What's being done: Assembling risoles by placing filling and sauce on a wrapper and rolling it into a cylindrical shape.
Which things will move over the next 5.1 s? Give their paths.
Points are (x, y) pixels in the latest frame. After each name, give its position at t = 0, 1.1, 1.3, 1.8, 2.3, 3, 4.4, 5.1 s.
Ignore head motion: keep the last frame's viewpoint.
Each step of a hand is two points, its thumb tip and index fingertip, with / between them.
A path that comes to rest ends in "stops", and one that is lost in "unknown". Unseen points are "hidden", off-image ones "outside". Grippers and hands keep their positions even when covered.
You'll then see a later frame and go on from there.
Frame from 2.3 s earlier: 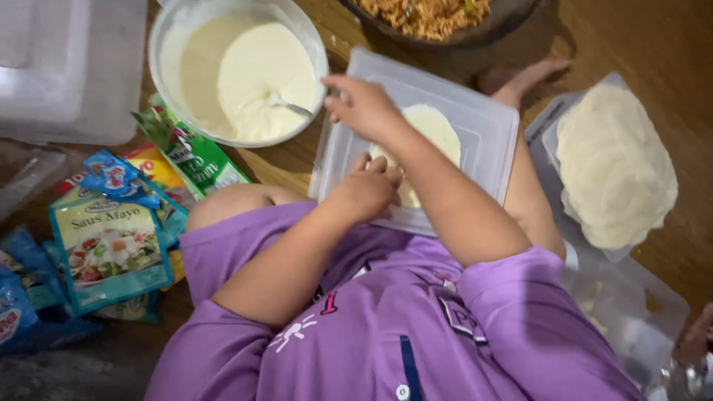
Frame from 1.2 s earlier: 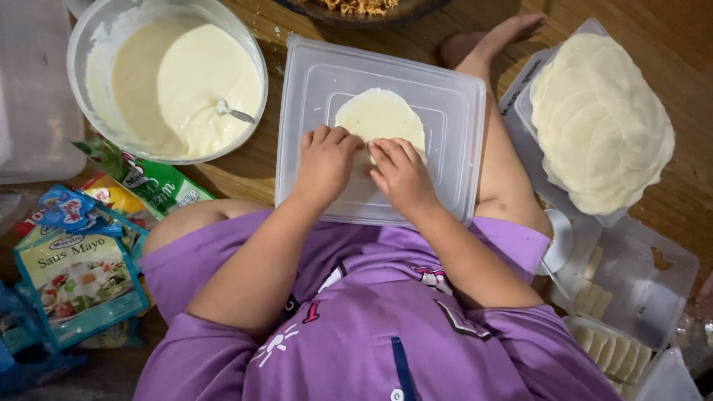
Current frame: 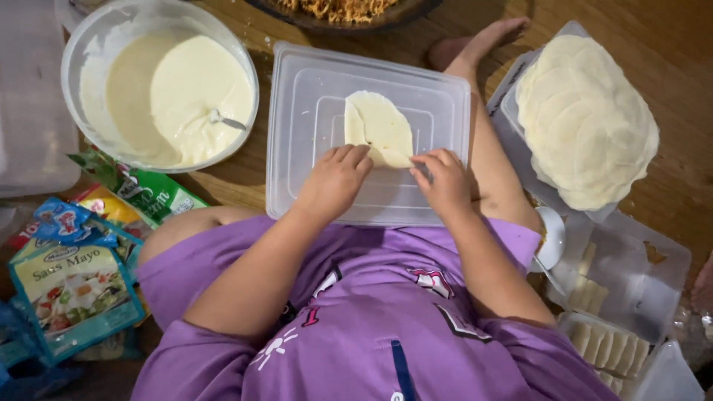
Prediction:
thin round wrapper rolled into a risole: (377, 131) (370, 133) (369, 132) (373, 122) (374, 108) (375, 125) (380, 143) (540, 189)
left hand: (364, 171)/(370, 157) (359, 177)/(361, 151) (359, 168)/(359, 149) (359, 152)/(355, 132) (359, 121)/(366, 115) (352, 140)/(357, 124) (320, 114)/(387, 123) (330, 154)/(341, 131)
right hand: (414, 172)/(415, 159) (374, 173)/(374, 150) (374, 170)/(373, 151) (383, 148)/(378, 139) (389, 125)/(380, 116) (388, 146)/(382, 124) (380, 204)/(396, 123) (544, 193)/(542, 169)

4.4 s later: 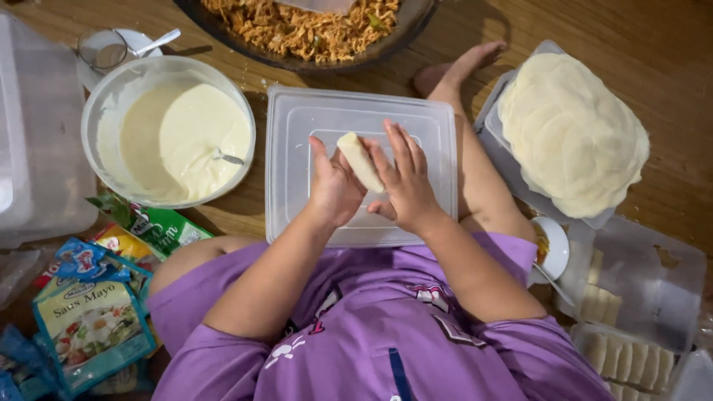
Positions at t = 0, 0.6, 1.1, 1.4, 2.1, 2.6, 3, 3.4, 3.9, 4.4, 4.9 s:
thin round wrapper rolled into a risole: (361, 162) (528, 191) (628, 278) (603, 275) hidden hidden hidden hidden hidden hidden hidden
thin round wrapper with a small tail: hidden hidden hidden hidden hidden (585, 120) (588, 115) (596, 96) (416, 203) (342, 192) (327, 163)
left hand: (307, 141)/(368, 143) (318, 175)/(329, 155) (238, 110)/(248, 110) (407, 91)/(418, 94) (496, 63)/(489, 58) (245, 147)/(236, 136) (247, 142)/(241, 132) (236, 157)/(224, 142) (385, 235)/(375, 188) (306, 195)/(308, 190) (313, 211)/(312, 209)
right hand: (364, 216)/(370, 142) (531, 194)/(527, 172) (622, 281)/(633, 277) (604, 279)/(612, 278) (624, 94)/(643, 103) (615, 98)/(617, 102) (620, 87)/(617, 100) (610, 61)/(602, 64) (451, 181)/(451, 184) (373, 183)/(373, 187) (368, 192)/(369, 188)

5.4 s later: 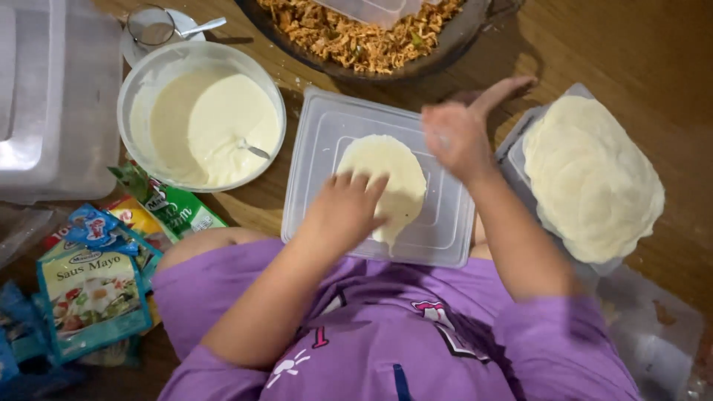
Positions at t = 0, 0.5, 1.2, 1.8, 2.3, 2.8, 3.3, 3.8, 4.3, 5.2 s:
clump of shredded orange filling: hidden (395, 42) (391, 161) (389, 189) stops
small pinch of shredded orange filling: hidden hidden hidden hidden hidden hidden hidden (432, 3) outside (387, 186)
left hand: (379, 220)/(383, 179) (344, 141)/(341, 122) (368, 175)/(360, 165) (372, 195)/(366, 192) (362, 187)/(358, 179) (370, 190)/(368, 182) (362, 166)/(357, 156) (360, 160)/(354, 150) (359, 155)/(353, 147) (359, 184)/(367, 173)
right hand: (428, 129)/(424, 127) (381, 49)/(383, 35) (383, 170)/(383, 150) (385, 196)/(383, 182) (405, 192)/(390, 174) (394, 172)/(387, 158) (438, 36)/(435, 22) (436, 11)/(437, 3) (431, 10)/(433, 9) (395, 190)/(392, 185)

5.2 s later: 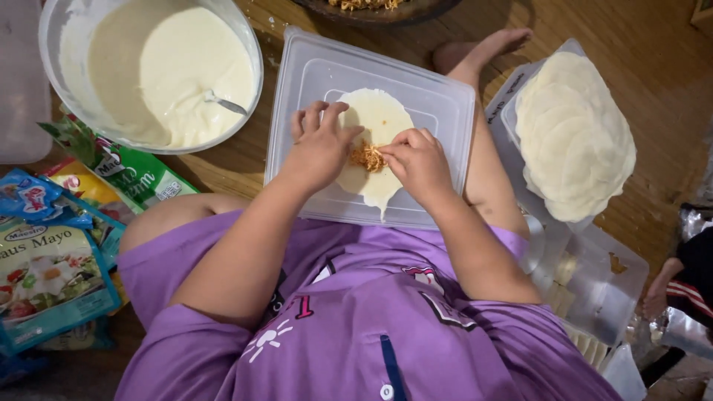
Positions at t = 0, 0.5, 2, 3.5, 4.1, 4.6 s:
metal sauce spoon: (226, 104) (226, 104) (226, 104) (230, 129) (385, 154) (410, 151)
left hand: (347, 148)/(355, 136) (350, 150)/(358, 146) outside (27, 53)/outside (98, 47)/(83, 37) (108, 50)/(93, 43)
right hand: (385, 158)/(382, 152) (393, 133)/(381, 127) outside (252, 131)/(242, 132) (414, 183)/(408, 172) (429, 188)/(425, 177)

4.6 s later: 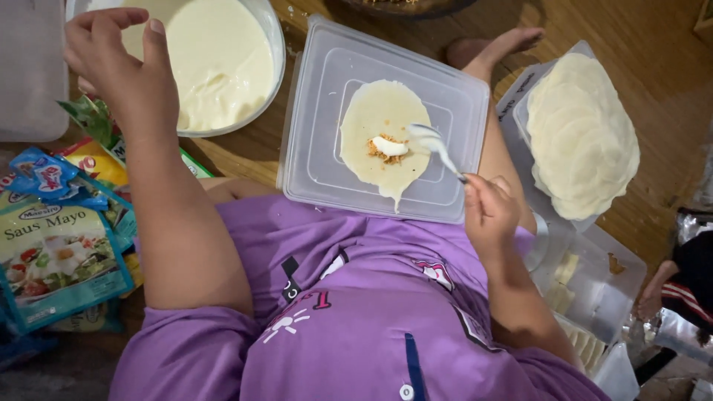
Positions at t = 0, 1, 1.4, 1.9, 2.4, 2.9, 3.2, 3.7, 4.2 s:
thin round wrapper with a small tail: (385, 137) (385, 137) (385, 137) (385, 137) (385, 137) (399, 141) (396, 136) stops
metal sauce spoon: (439, 149) (446, 114) (248, 96) (231, 105) stops
left hand: (154, 27)/(141, 19) (153, 27)/(138, 18) (149, 49)/(136, 40) (345, 149)/(340, 140) (377, 183)/(375, 174) (381, 172)/(379, 163) (382, 178)/(379, 164) (385, 165)/(382, 162) (381, 152)/(376, 143)
right hand: (465, 189)/(462, 177) (476, 146)/(464, 139) (272, 124)/(254, 100) (408, 171)/(406, 161) (418, 191)/(423, 190) (407, 205)/(417, 187) (389, 189)/(402, 187) (420, 186)/(423, 177) (416, 163)/(413, 156)

